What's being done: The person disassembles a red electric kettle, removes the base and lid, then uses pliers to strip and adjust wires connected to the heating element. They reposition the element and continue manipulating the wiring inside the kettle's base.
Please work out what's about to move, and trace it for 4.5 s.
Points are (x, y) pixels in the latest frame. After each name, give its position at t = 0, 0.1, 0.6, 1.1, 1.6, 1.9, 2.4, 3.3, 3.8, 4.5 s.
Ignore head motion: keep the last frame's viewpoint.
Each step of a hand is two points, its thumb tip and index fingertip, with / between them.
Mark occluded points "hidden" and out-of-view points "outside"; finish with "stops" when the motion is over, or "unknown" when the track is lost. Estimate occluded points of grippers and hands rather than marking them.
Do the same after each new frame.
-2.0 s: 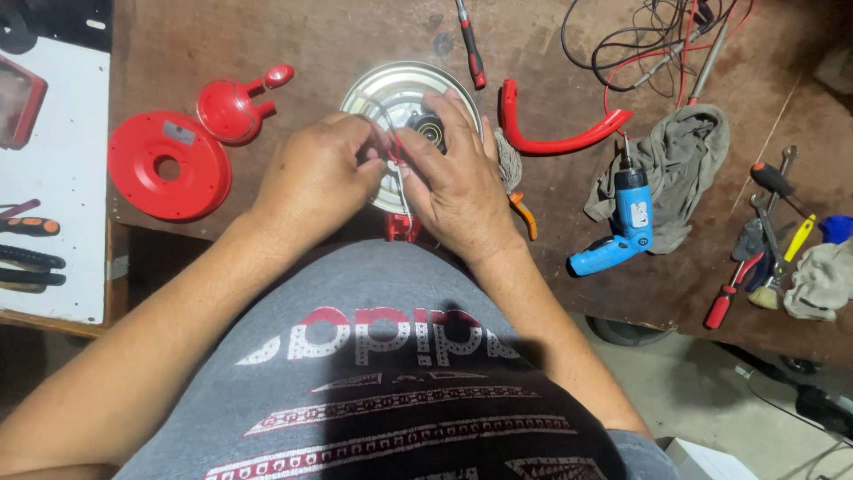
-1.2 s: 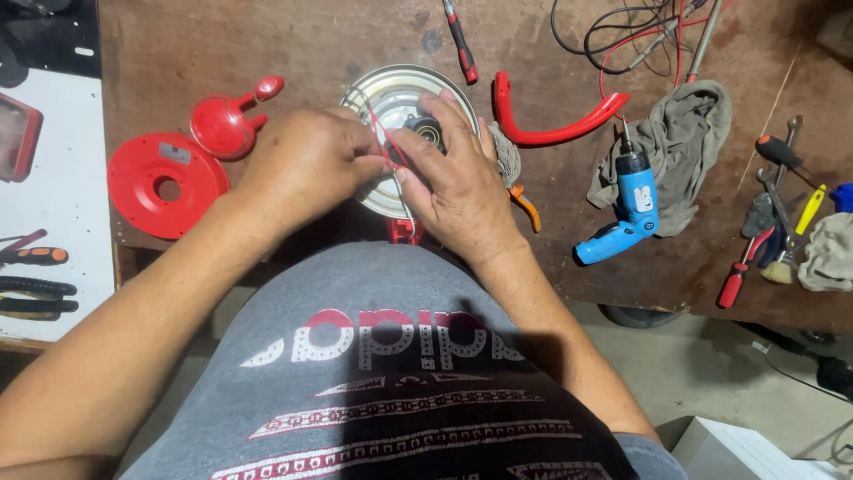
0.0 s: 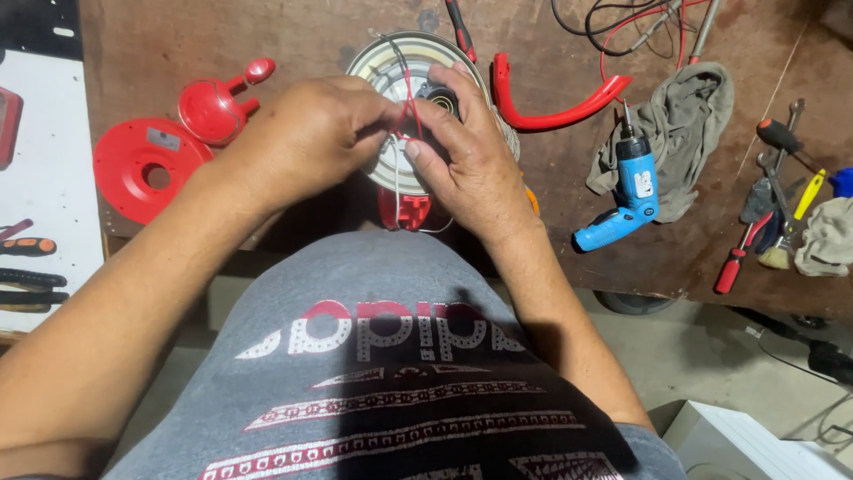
steel electric kettle body: (417, 112) (418, 111) (414, 118) (409, 121) (408, 121) (408, 121) (407, 121) (406, 123) (404, 123) (396, 125)
black round kettle connector with wires: (439, 104) (439, 104) (432, 111) (429, 114) (428, 113) (428, 114) (424, 112) (424, 112) (424, 110) (418, 115)
left hand: (379, 135)/(398, 130) (379, 133)/(394, 118) (379, 142)/(384, 130) (391, 150)/(385, 139) (384, 150)/(377, 143) (390, 146)/(378, 138) (382, 147)/(373, 142) (383, 149)/(373, 146) (384, 149)/(377, 138) (378, 161)/(370, 142)
right hand: (409, 145)/(408, 108) (409, 144)/(408, 106) (400, 157)/(397, 121) (392, 151)/(393, 125) (390, 152)/(392, 126) (391, 151)/(394, 122) (392, 153)/(388, 122) (396, 156)/(388, 117) stops

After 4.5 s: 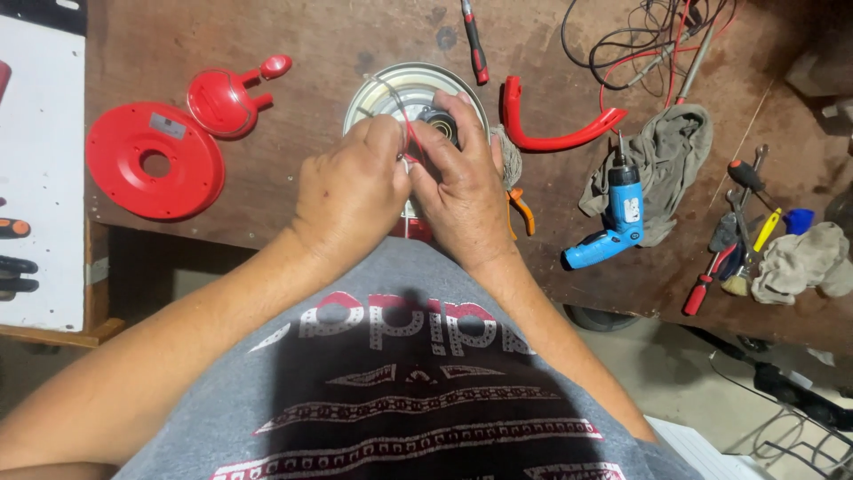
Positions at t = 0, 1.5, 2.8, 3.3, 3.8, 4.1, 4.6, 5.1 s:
steel electric kettle body: (414, 136) (474, 161) (479, 173) stops
orange-handled pliers: (518, 205) (512, 217) (538, 257) (537, 249) (548, 240) (543, 246) (536, 244) (527, 241)
black round kettle connector with wires: (437, 128) (514, 153) (528, 169) (529, 174) (523, 177) stops
left hand: (393, 169)/(388, 150) (463, 120)/(491, 74) (486, 145)/(508, 101) (485, 147)/(509, 105) (484, 146)/(514, 107) (483, 145)/(513, 106) (477, 150)/(510, 108) (474, 148)/(506, 108)
right hand: (414, 167)/(406, 129) (500, 226)/(522, 205) (530, 286)/(549, 312) (529, 276)/(536, 296) (547, 273)/(578, 267) (540, 277)/(563, 270) (524, 266)/(537, 258) (517, 261)/(524, 248)

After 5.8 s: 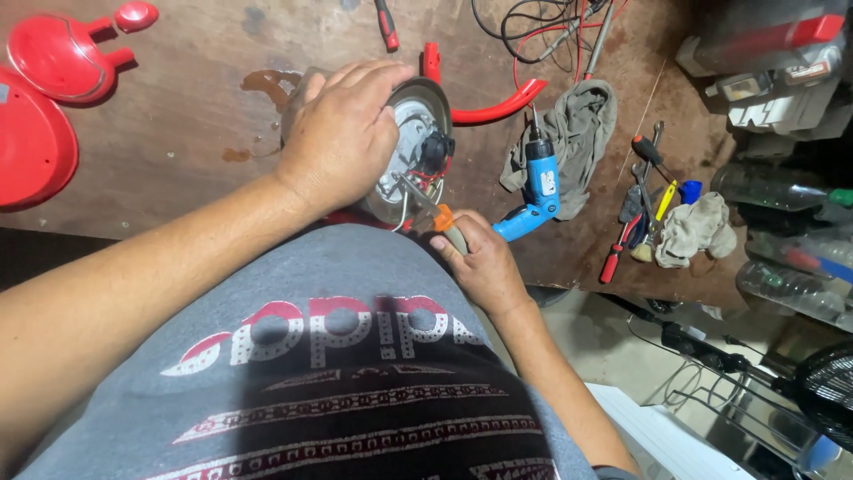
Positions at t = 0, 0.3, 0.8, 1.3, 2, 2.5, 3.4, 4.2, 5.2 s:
steel electric kettle body: (388, 151) (389, 151) (387, 154) (383, 146) (307, 111) (280, 120) (274, 113) (275, 125) (268, 119)
orange-handled pliers: (443, 219) (440, 221) (441, 214) (444, 221) (434, 176) (448, 184) stops
black round kettle connector with wires: (436, 152) (436, 152) (432, 153) (423, 145) (328, 101) (296, 107) (289, 103) (279, 123) (268, 124)
left hand: (380, 116)/(413, 71) (382, 116)/(413, 73) (379, 113)/(413, 73) (366, 106)/(399, 63) (244, 70)/(261, 19) (253, 162)/(252, 79) (232, 193)/(244, 177) (251, 138)/(274, 91) (230, 133)/(261, 97)
right hand: (433, 239)/(438, 225) (430, 241)/(433, 228) (432, 239)/(439, 223) (442, 245)/(436, 228) (417, 207)/(437, 186) (341, 160)/(373, 106) (336, 138)/(334, 112) (319, 151)/(322, 142) (309, 156)/(308, 148)

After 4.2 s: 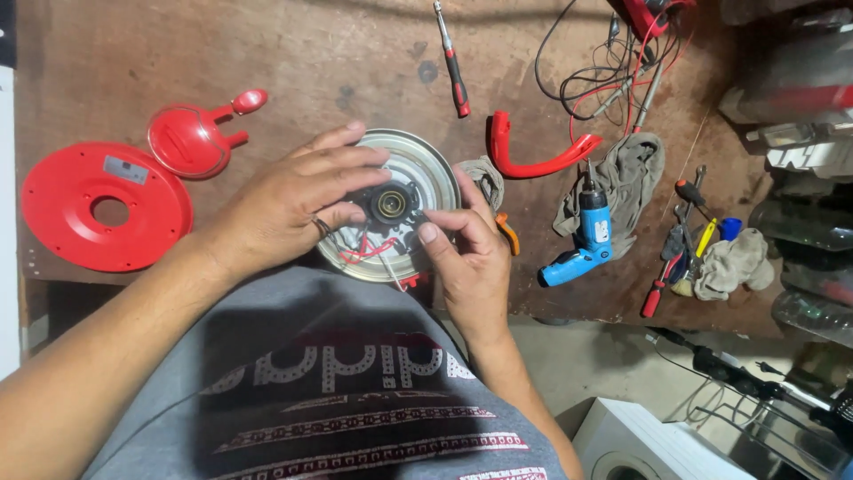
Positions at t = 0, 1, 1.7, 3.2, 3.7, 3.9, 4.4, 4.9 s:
black round kettle connector with wires: (391, 204) (384, 206) (382, 208) (380, 217) (391, 204) (395, 200) (407, 193) (405, 206)
left hand: (365, 216)/(388, 177) (352, 216)/(380, 184) (362, 216)/(383, 187) (359, 233)/(381, 191) (372, 226)/(379, 186) (378, 221)/(384, 185) (366, 266)/(393, 218) (381, 252)/(381, 234)
right hand: (425, 228)/(424, 217) (419, 234)/(414, 224) (423, 239)/(415, 225) (416, 249)/(416, 254) (424, 229)/(421, 224) (427, 225)/(426, 217) (422, 241)/(438, 210) (392, 247)/(403, 243)

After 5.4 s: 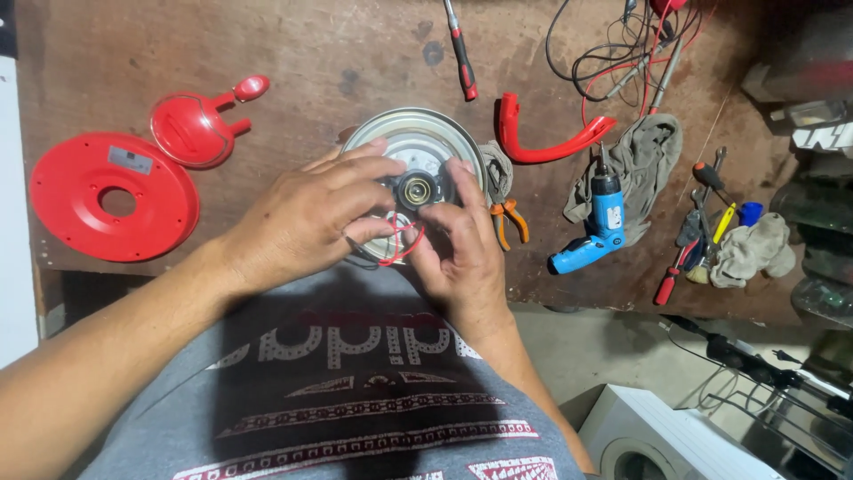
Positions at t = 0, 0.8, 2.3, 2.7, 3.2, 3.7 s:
steel electric kettle body: (409, 185) (409, 186) (423, 182) (429, 178) (431, 186) (431, 188)
black round kettle connector with wires: (417, 191) (415, 192) (431, 185) (438, 184) (444, 188) (444, 190)
left hand: (390, 229)/(386, 206) (383, 229)/(383, 196) (394, 237)/(402, 193) (384, 248)/(413, 191) (391, 257)/(419, 197) (397, 259)/(419, 200)
right hand: (409, 230)/(426, 212) (406, 240)/(396, 215) (432, 229)/(439, 234) (433, 236)/(445, 221) (433, 232)/(427, 212) (439, 236)/(430, 212)

